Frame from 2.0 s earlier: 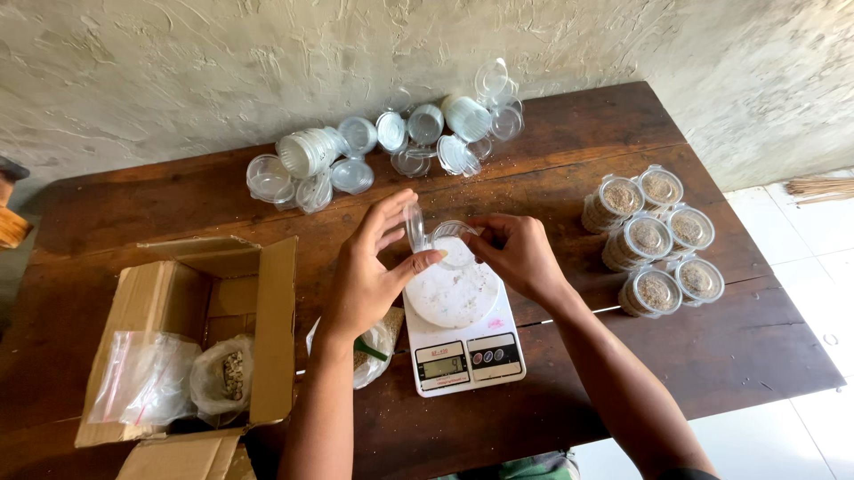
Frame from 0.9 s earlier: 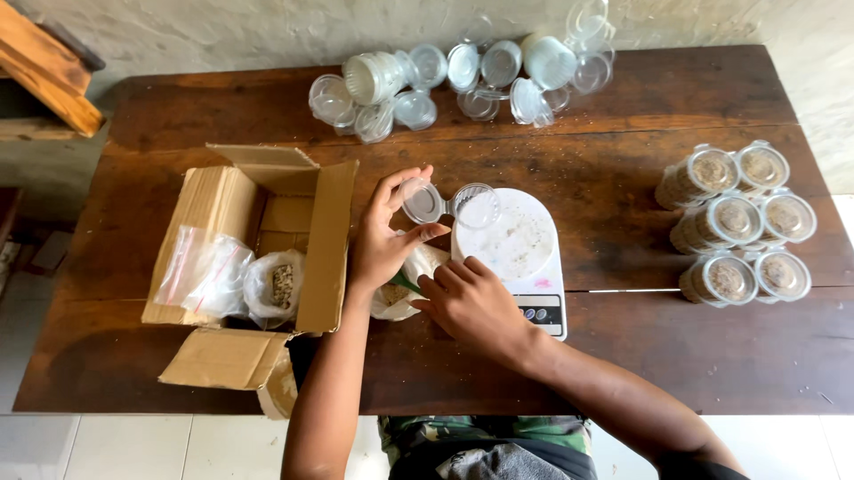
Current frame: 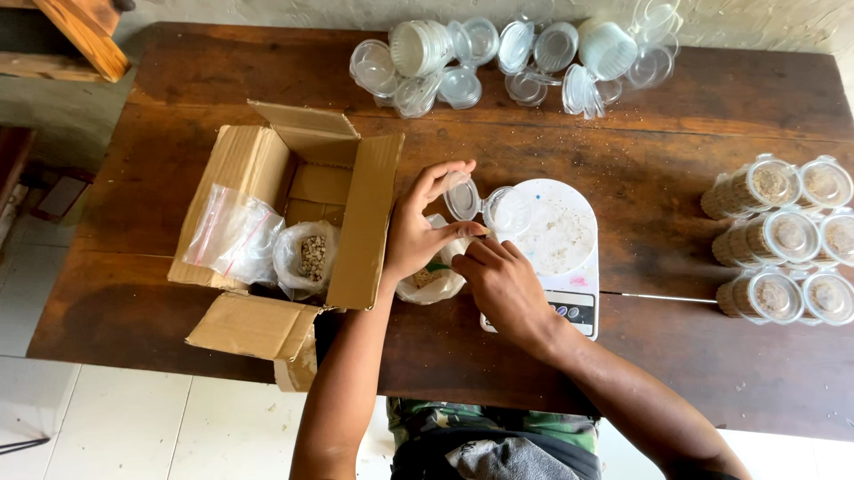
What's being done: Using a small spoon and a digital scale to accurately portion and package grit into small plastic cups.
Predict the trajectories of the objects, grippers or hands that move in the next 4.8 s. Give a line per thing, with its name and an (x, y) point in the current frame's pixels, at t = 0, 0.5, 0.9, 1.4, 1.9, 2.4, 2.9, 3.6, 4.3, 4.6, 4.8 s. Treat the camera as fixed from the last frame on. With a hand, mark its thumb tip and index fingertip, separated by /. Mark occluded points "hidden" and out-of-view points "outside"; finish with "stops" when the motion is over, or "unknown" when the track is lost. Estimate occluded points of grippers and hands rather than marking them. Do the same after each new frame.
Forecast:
clear plastic cup with hinged lid: (495, 209) (497, 219) (499, 217) (499, 217) (502, 217) (516, 216) (529, 218) stops
small green spoon: (439, 265) (434, 278) (447, 271) (462, 269) (476, 271) (561, 257) (625, 222) (640, 211) (657, 208) (575, 246) (523, 265)
left hand: (489, 232)/(464, 163) (486, 241)/(470, 170) (486, 239)/(465, 170) (487, 237)/(466, 170) (493, 239)/(472, 171) (508, 236)/(490, 172) (532, 238)/(513, 178) (535, 237)/(513, 173) (531, 225)/(498, 147) (479, 227)/(468, 186) (446, 256)/(439, 219)
right hand: (461, 265)/(459, 272) (455, 272)/(462, 275) (472, 266)/(478, 273) (495, 265)/(490, 275) (508, 266)/(503, 279) (590, 259)/(587, 280) (633, 230)/(635, 250) (614, 229)/(615, 235) (619, 232)/(616, 233) (543, 257)/(545, 258) (493, 263)/(497, 267)

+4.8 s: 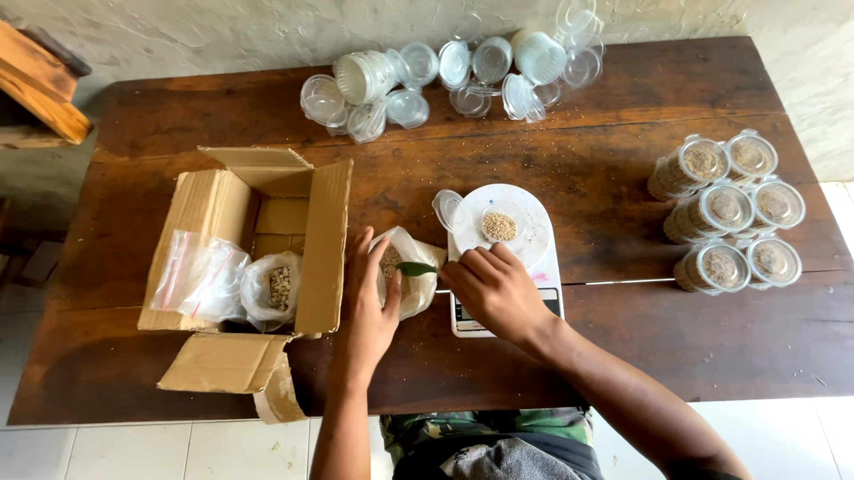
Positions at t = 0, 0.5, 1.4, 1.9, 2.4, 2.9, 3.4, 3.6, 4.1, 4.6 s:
small green spoon: (420, 269) (339, 318) stops
open plastic bag of fine tan grit: (406, 273) (393, 278) (388, 286) (397, 296) (394, 289) (391, 276) (394, 277) (388, 277) stops
left hand: (398, 270)/(388, 235) (358, 303)/(342, 289) (350, 297)/(344, 285) (341, 287)/(352, 286) (365, 295)/(350, 276) (384, 313)/(351, 264) (384, 311)/(351, 258) (386, 308)/(343, 261) (379, 290)/(381, 283) (360, 309)/(356, 273)
right hand: (444, 270)/(449, 274) (411, 281)/(425, 263) (416, 260)/(407, 266) (416, 260)/(413, 282) (414, 246)/(410, 268) (417, 248)/(405, 245) (405, 272)/(419, 238) (395, 291)/(408, 230) (420, 290)/(393, 273) (418, 280)/(390, 245)

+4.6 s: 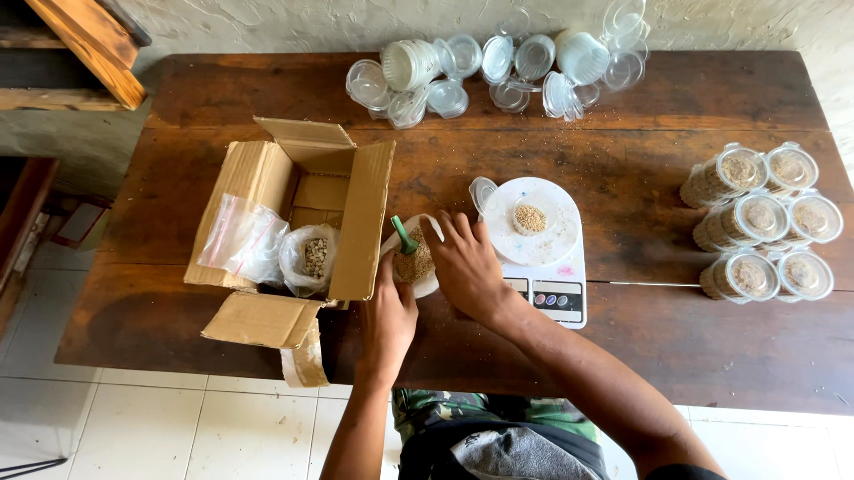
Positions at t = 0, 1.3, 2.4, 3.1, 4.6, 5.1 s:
small green spoon: (403, 236) (418, 241) (429, 250) (435, 259) (443, 255) (450, 249)
left hand: (395, 282)/(393, 249) (438, 291)/(374, 244) (438, 290)/(390, 236) (442, 291)/(395, 236) (447, 291)/(401, 238) (446, 291)/(402, 242)
right hand: (449, 262)/(426, 226) (417, 251)/(418, 243) (455, 276)/(439, 265) (450, 270)/(463, 285) (478, 259)/(473, 281) (481, 252)/(480, 279)

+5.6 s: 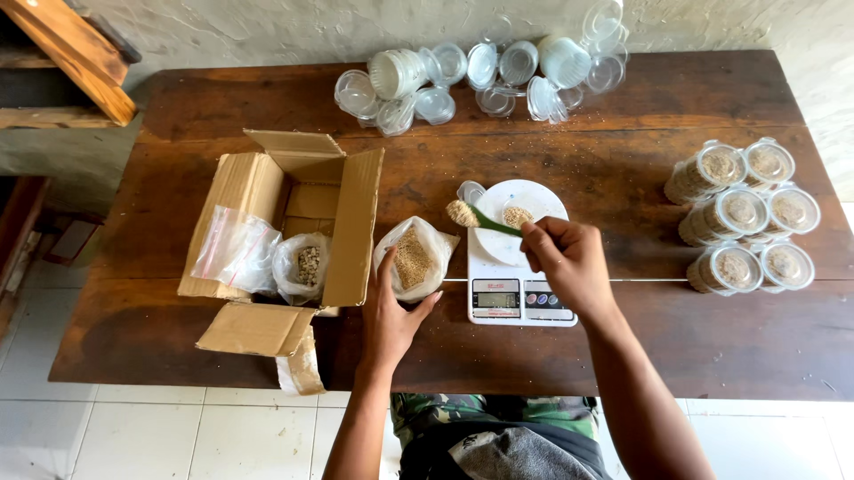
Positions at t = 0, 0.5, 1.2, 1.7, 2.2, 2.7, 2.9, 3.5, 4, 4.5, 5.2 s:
small green spoon: (484, 221) (546, 215) (550, 215) (550, 215) (552, 215) (553, 215) (552, 215) (442, 254) (416, 265) (430, 264) (434, 256)
right hand: (524, 225)/(521, 256) (586, 222)/(578, 249) (580, 226)/(587, 253) (577, 231)/(581, 250) (573, 236)/(582, 253) (567, 242)/(574, 251) (569, 239)/(573, 249) (473, 273)/(477, 282) (431, 280)/(443, 292) (451, 263)/(454, 280) (463, 256)/(461, 277)

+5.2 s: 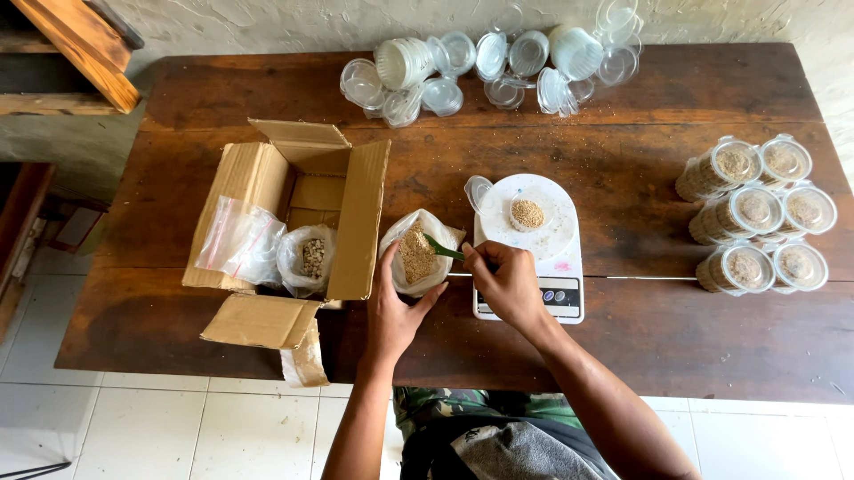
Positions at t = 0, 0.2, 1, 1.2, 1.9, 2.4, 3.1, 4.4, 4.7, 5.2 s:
small green spoon: (440, 249) (440, 247) (442, 245) (442, 245) (442, 245) (471, 230) (563, 211) (556, 211) (556, 209) (561, 206)
right hand: (470, 250)/(467, 271) (471, 245)/(469, 271) (473, 246)/(468, 269) (473, 245)/(468, 268) (473, 245)/(470, 269) (511, 231)/(502, 254) (605, 214)/(592, 236) (586, 224)/(587, 244) (583, 226)/(586, 241) (581, 232)/(586, 239)

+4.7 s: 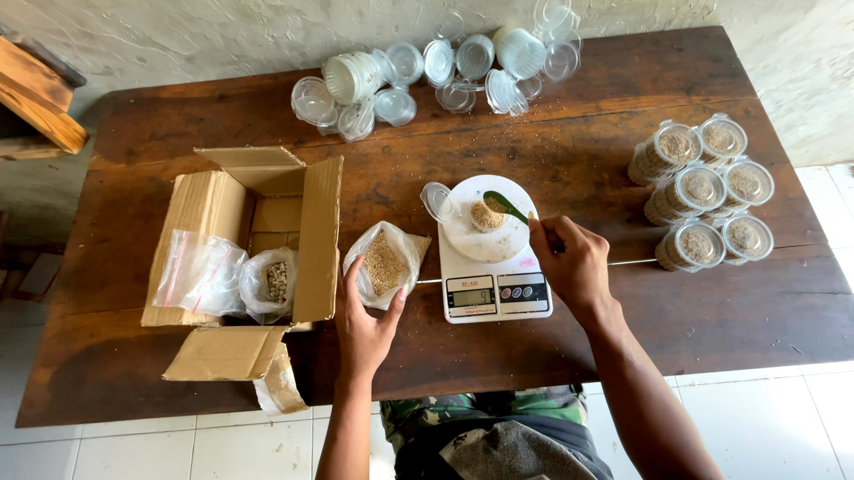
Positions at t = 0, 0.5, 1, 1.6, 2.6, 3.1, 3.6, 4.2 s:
small green spoon: (507, 208) (510, 205) (509, 221) (516, 212) (400, 253) (390, 252) (393, 261) (400, 252)
right hand: (534, 223)/(539, 237) (532, 229)/(538, 235) (536, 236)/(540, 240) (547, 233)/(551, 233) (412, 281)/(420, 287) (403, 272)/(413, 281) (413, 265)/(419, 271) (424, 254)/(429, 262)

